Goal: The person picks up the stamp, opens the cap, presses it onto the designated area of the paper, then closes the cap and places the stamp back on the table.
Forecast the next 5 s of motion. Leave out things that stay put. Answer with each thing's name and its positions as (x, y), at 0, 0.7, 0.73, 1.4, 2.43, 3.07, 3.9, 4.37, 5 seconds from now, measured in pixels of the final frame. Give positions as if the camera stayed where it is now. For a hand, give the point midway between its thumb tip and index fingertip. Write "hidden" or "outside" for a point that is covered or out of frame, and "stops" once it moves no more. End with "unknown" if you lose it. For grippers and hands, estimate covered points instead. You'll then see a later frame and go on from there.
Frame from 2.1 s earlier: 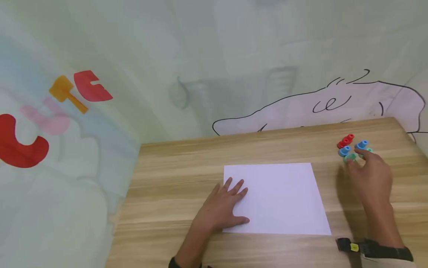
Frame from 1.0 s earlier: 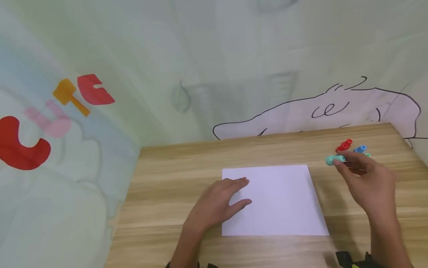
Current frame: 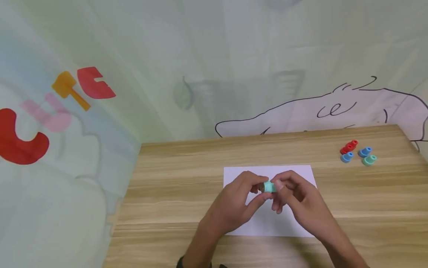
mint green stamp: (271, 187) (272, 193) (271, 192) (268, 180) (233, 170) (228, 168) (226, 171) (226, 171) (242, 159)
mint green stamp cap: (265, 187) hidden hidden hidden (196, 171) (190, 172) (192, 171) (194, 170) (208, 170)
left hand: (259, 188) (256, 189) (255, 189) (221, 176) (189, 168) (182, 169) (186, 169) (188, 169) (202, 169)
right hand: (266, 184) (266, 194) (265, 194) (260, 181) (224, 171) (219, 170) (219, 171) (219, 171) (233, 161)

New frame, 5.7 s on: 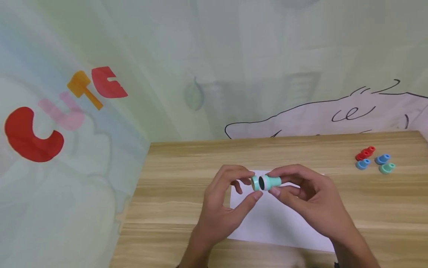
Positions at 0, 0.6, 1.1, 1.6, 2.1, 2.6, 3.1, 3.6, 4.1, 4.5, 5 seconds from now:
mint green stamp: (270, 182) (271, 184) (270, 188) (268, 185) (262, 189) (259, 188) (252, 184) (198, 158) (168, 155) (166, 158) (166, 158)
mint green stamp cap: (255, 183) (262, 184) (261, 188) (258, 185) (268, 190) (265, 189) (258, 185) (202, 160) (172, 157) (169, 161) (170, 160)
left hand: (247, 183) (251, 187) (251, 192) (249, 189) (251, 192) (246, 188) (239, 182) (187, 157) (161, 152) stops
right hand: (265, 182) (262, 187) (258, 191) (256, 185) (255, 186) (252, 185) (253, 184) (265, 178) (269, 177) (270, 175) (274, 175)

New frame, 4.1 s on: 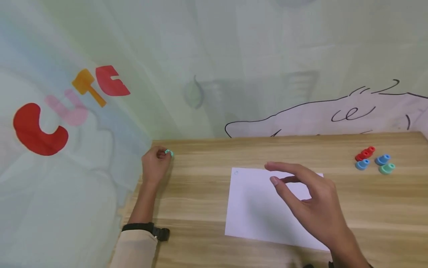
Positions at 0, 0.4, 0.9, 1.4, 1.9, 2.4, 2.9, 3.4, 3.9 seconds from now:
left hand: (162, 150) (160, 154) (161, 152) (213, 153) (251, 183) (244, 182) (242, 180) stops
right hand: (263, 173) (264, 171) (268, 171) (267, 170) (266, 172) (268, 170) (343, 141) (355, 159) (352, 162)

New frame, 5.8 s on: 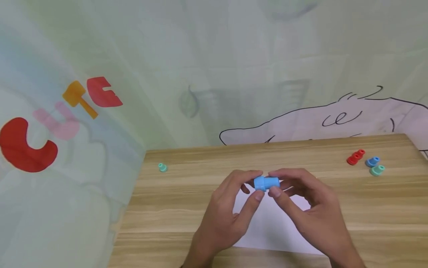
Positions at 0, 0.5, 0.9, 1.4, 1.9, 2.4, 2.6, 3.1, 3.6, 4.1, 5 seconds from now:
blue stamp: (270, 183) (286, 202) (276, 196) (275, 192) (268, 182) (256, 174) (250, 173) (241, 175) (239, 177) stops
blue stamp cap: (259, 184) (280, 203) (272, 196) (254, 187) (227, 184) (213, 186) (210, 187) (207, 187) stops
left hand: (254, 184) (273, 200) (266, 197) (242, 188) (219, 180) (204, 182) (201, 183) (198, 182) stops
right hand: (264, 181) (277, 191) (275, 193) (275, 185) (259, 178) (245, 172) (240, 171) (231, 175) stops

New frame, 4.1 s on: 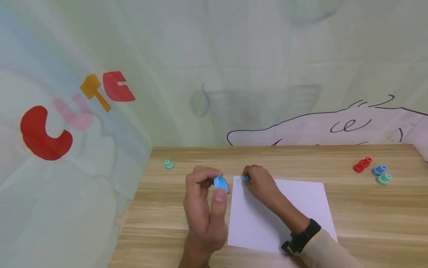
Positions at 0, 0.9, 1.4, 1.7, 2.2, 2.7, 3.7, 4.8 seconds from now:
blue stamp: (245, 179) (244, 178) (251, 169) (265, 172) (275, 181) (279, 186) (279, 198) (268, 194)
blue stamp cap: (221, 184) (222, 185) (222, 183) (237, 179) (260, 184) (268, 188) (270, 199) (272, 196)
left hand: (212, 180) (214, 180) (214, 178) (230, 177) (254, 183) (261, 187) (264, 204) (257, 201)
right hand: (236, 178) (236, 178) (239, 169) (257, 171) (269, 180) (274, 186) (272, 198) (263, 188)

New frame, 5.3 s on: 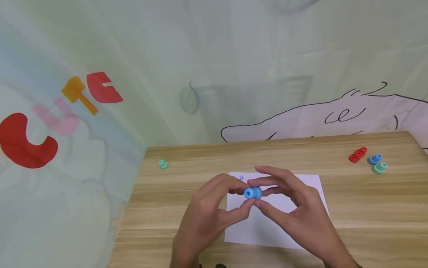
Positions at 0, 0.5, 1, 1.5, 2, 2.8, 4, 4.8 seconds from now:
blue stamp: (251, 193) (219, 173) (176, 158) (172, 161) (171, 162) hidden (172, 163) (172, 163)
blue stamp cap: (257, 193) (224, 174) (179, 159) (175, 164) (174, 165) hidden (174, 166) (174, 166)
left hand: (242, 195) (211, 175) (170, 157) (166, 159) (165, 161) (194, 152) (232, 183) (230, 184)
right hand: (247, 186) (258, 186) (263, 191) (262, 187) (261, 184) (260, 184) (264, 189) (349, 136)

